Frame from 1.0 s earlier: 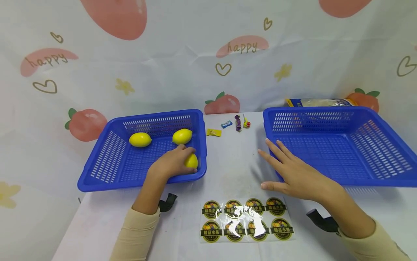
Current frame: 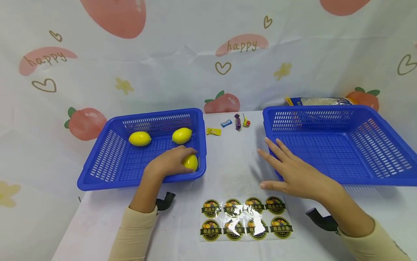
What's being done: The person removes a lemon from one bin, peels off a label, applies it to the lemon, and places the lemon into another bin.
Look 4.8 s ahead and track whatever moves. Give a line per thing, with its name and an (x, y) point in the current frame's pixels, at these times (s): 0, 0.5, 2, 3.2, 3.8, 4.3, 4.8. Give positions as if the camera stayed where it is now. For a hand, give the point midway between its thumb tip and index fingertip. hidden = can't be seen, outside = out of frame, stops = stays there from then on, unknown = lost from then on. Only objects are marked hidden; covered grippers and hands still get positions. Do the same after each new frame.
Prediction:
yellow lemon: (190, 162) (189, 146) (237, 173) (233, 170) stops
left hand: (193, 162) (195, 146) (246, 174) (238, 172) (240, 173) (235, 196) (219, 213)

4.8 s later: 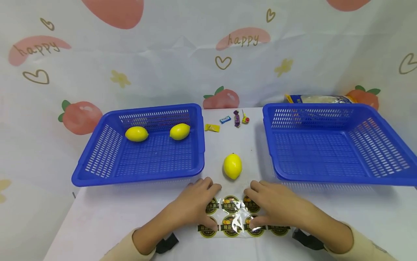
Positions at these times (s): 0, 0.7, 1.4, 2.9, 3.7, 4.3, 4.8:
round black and gold label: (210, 205) (210, 205) (209, 203) (208, 205) (210, 208) (215, 205) (228, 203)
left hand: (217, 211) (210, 212) (209, 207) (207, 210) (206, 213) (209, 204) (225, 198)
right hand: (246, 214) (247, 211) (248, 211) (248, 211) (249, 211) (249, 212) (245, 199)

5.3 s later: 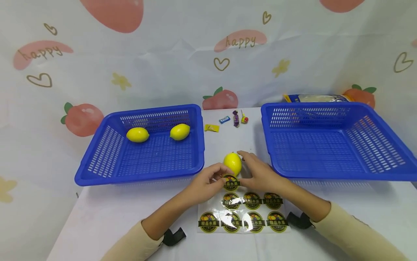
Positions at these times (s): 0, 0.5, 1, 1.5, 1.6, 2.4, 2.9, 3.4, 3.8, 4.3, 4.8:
yellow lemon: (233, 165) (233, 166) (237, 172) (238, 174) stops
round black and gold label: (231, 183) (233, 178) (236, 174) (237, 170) (237, 170) (237, 170) (237, 171) stops
left hand: (227, 178) (229, 172) (231, 167) (233, 164) (233, 164) (233, 165) (233, 165) (233, 166) (232, 165) (231, 165) (230, 168)
right hand: (237, 168) (230, 168) (232, 176) (236, 178) (236, 178) (235, 177) (235, 178) (235, 178) (233, 170) stops

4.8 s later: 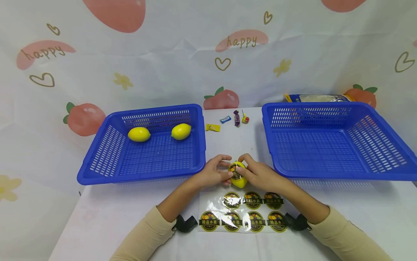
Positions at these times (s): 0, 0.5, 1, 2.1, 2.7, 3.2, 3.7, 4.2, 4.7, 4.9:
left hand: (231, 167) (232, 171) (230, 173) (229, 174) (227, 168) (230, 169) (229, 171) (225, 165) (210, 150) (209, 150)
right hand: (236, 168) (236, 168) (237, 167) (237, 168) (233, 171) (233, 174) (233, 173) (234, 173) (232, 175) (230, 176)

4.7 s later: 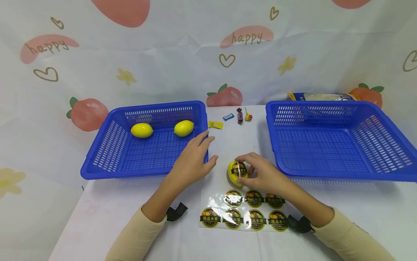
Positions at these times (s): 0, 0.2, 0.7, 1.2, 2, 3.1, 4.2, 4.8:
yellow lemon: (237, 173) (236, 174) (237, 173) (246, 164) (277, 116) (281, 124) (283, 130) (284, 130)
round black and gold label: (239, 170) (238, 171) (238, 170) (248, 160) (279, 110) (281, 119) (283, 125) (288, 124)
right hand: (234, 173) (232, 174) (232, 174) (244, 164) (275, 113) (280, 123) (281, 128) (286, 128)

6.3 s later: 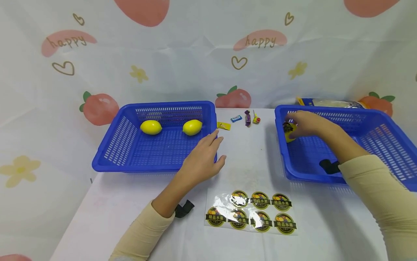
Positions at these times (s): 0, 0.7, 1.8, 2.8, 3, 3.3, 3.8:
yellow lemon: (192, 128) (192, 128) (193, 128) (187, 136) (187, 136) (189, 140) (188, 136)
right hand: (286, 131) (290, 141) (279, 162) stops

